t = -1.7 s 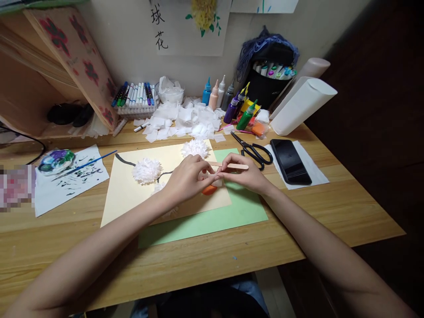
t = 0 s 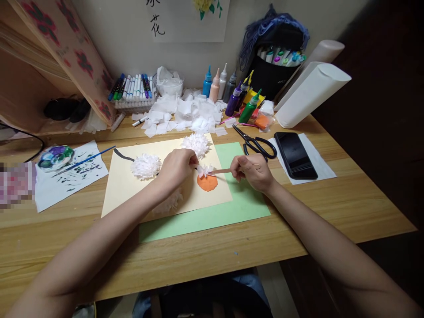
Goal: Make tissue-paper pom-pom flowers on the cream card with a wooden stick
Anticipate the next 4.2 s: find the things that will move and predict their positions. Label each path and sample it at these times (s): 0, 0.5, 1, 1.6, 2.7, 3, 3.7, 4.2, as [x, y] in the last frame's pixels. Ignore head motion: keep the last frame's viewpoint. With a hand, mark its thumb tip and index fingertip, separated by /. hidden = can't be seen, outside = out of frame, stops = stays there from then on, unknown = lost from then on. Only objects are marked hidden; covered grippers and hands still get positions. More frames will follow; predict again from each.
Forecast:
wooden stick: [232, 170] [232, 169] [230, 171] [246, 150] [220, 119] [208, 111] [171, 145] [185, 127]
small stack of white tissue squares: hidden hidden hidden hidden hidden hidden [156, 160] [162, 153]
left hand: [188, 164]/[197, 166] [188, 165]/[196, 165] [189, 164]/[196, 166] [189, 164]/[196, 166] [187, 154]/[191, 156] [171, 143]/[174, 145] [141, 143]/[143, 142] [161, 139]/[164, 141]
right hand: [238, 156]/[234, 178] [245, 154]/[238, 177] [243, 154]/[236, 177] [268, 133]/[254, 157] [211, 127]/[211, 115] [202, 119]/[198, 110] [164, 146]/[162, 141] [173, 130]/[178, 129]

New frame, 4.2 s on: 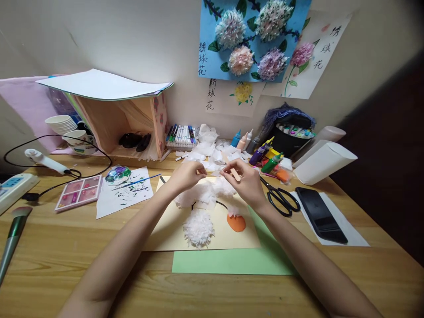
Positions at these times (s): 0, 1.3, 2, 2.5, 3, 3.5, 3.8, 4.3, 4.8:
wooden stick: [232, 172] [256, 219] [259, 228] [254, 221] [255, 220] [254, 217] [254, 213] [254, 214] [259, 218]
white tissue square: hidden [231, 224] [235, 216] [235, 213] [234, 211] stops
left hand: [207, 176]/[207, 177] [229, 219]/[229, 220] [230, 210]/[230, 211] [232, 208]/[231, 210] [229, 205]/[227, 213] stops
right hand: [222, 172]/[225, 172] [265, 219]/[260, 232] [266, 230]/[262, 243] [260, 219]/[257, 234] [266, 216]/[260, 233] [263, 212]/[258, 230] [264, 205]/[256, 221] [262, 206]/[257, 223] [272, 210]/[264, 230]

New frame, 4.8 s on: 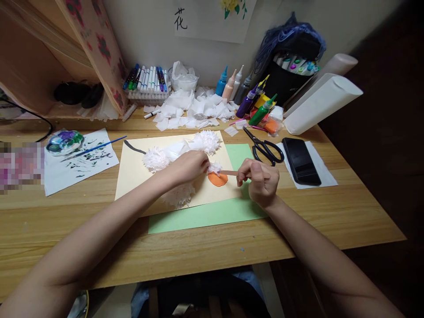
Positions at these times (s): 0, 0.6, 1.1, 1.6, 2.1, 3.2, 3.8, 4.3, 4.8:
wooden stick: [237, 173] [234, 168] [243, 169] [244, 167] [249, 176] [236, 170] [236, 171] [240, 171] [242, 172]
white tissue square: hidden hidden hidden hidden [213, 180] [214, 169] stops
left hand: [207, 164]/[204, 172] [206, 164]/[205, 173] [204, 160]/[202, 170] [178, 143]/[178, 146] [213, 175]/[209, 180] [196, 166]/[202, 169] [199, 167]/[202, 169] [195, 153]/[193, 154] [185, 138]/[187, 140]
right hand: [252, 163]/[242, 185] [244, 154]/[234, 174] [268, 157]/[250, 178] [271, 158]/[250, 178] [279, 167]/[255, 189] [245, 159]/[235, 178] [243, 161]/[234, 180] [258, 161]/[244, 182] [260, 165]/[246, 184]

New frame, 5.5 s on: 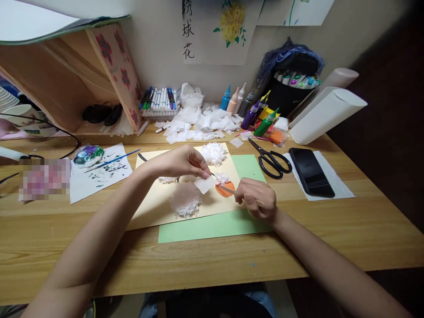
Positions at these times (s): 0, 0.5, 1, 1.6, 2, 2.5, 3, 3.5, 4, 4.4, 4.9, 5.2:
wooden stick: [238, 194] [242, 188] [239, 198] [236, 187] [239, 190] [238, 184] [248, 182] [254, 176] [254, 176] [256, 176] [243, 185] [246, 183]
white tissue square: [205, 184] [216, 185] [218, 183] [220, 178] [222, 178] [222, 177] [221, 177] [221, 177] [221, 177] hidden hidden hidden
white tissue square: hidden hidden hidden hidden hidden hidden hidden hidden hidden [207, 144] [218, 187] [221, 182]
left hand: [211, 179]/[210, 178] [215, 181]/[218, 182] [217, 177]/[221, 178] [212, 174]/[218, 176] [211, 174]/[218, 176] [212, 174]/[218, 177] [212, 175]/[217, 179] [199, 157]/[200, 148] [200, 152]/[200, 153] [207, 142]/[205, 146] [216, 185]/[215, 189] [213, 178]/[216, 180]
right hand: [244, 194]/[240, 207] [247, 185]/[243, 199] [246, 202]/[240, 210] [240, 182]/[237, 198] [246, 188]/[240, 202] [245, 176]/[237, 193] [270, 175]/[251, 192] [282, 167]/[259, 186] [282, 168]/[260, 186] [285, 169]/[260, 187] [252, 178]/[244, 196] [261, 178]/[249, 196]

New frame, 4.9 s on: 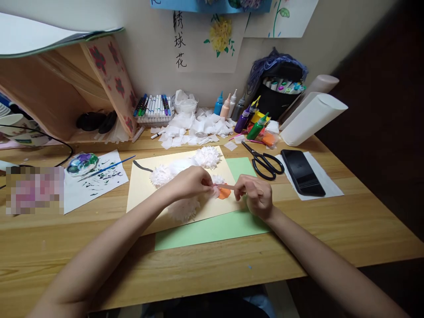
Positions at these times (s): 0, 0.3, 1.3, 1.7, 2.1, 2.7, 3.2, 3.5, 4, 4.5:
wooden stick: [237, 188] [239, 186] [233, 191] [232, 189] [232, 192] [235, 186] [235, 188] [234, 184] [239, 180] [246, 178]
white tissue square: [213, 191] [216, 186] stops
left hand: [211, 189]/[210, 193] [209, 182]/[211, 184] [210, 181]/[212, 183] [209, 181]/[212, 183] [208, 181]/[211, 183] [208, 181]/[211, 183] [208, 181]/[211, 183] [209, 180]/[212, 183] [193, 168]/[191, 159] [197, 150]/[196, 152]
right hand: [245, 181]/[238, 199] [253, 181]/[243, 199] [242, 189]/[236, 204] [238, 184]/[235, 200] [239, 188]/[235, 202] [243, 178]/[236, 196] [244, 183]/[238, 202] [239, 173]/[234, 191] [254, 162]/[243, 183] [271, 159]/[254, 181]

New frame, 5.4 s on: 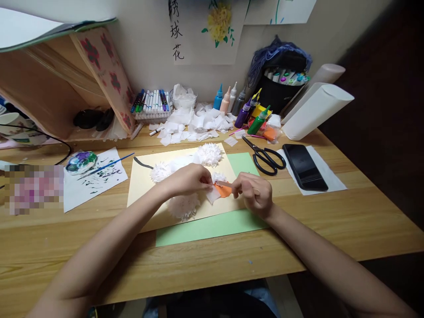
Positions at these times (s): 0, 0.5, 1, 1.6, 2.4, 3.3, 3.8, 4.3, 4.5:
wooden stick: [235, 186] [239, 195] [233, 185] [234, 183] [234, 184] [256, 165] [258, 167] [255, 178] [248, 184]
white tissue square: [212, 194] [217, 180] [216, 179] [218, 178] [218, 178] [219, 179] [219, 179] hidden hidden
left hand: [209, 187]/[210, 190] [211, 177]/[213, 179] [210, 178]/[213, 180] [211, 178]/[213, 180] [212, 178]/[213, 181] [192, 162]/[190, 154] [197, 156]/[196, 157] [221, 184]/[221, 186] [220, 186]/[220, 188]
right hand: [241, 182]/[236, 198] [250, 192]/[241, 207] [238, 178]/[236, 197] [239, 174]/[234, 193] [242, 173]/[235, 193] [284, 148]/[263, 170] [284, 151]/[263, 172] [283, 157]/[263, 183] [270, 169]/[255, 194]

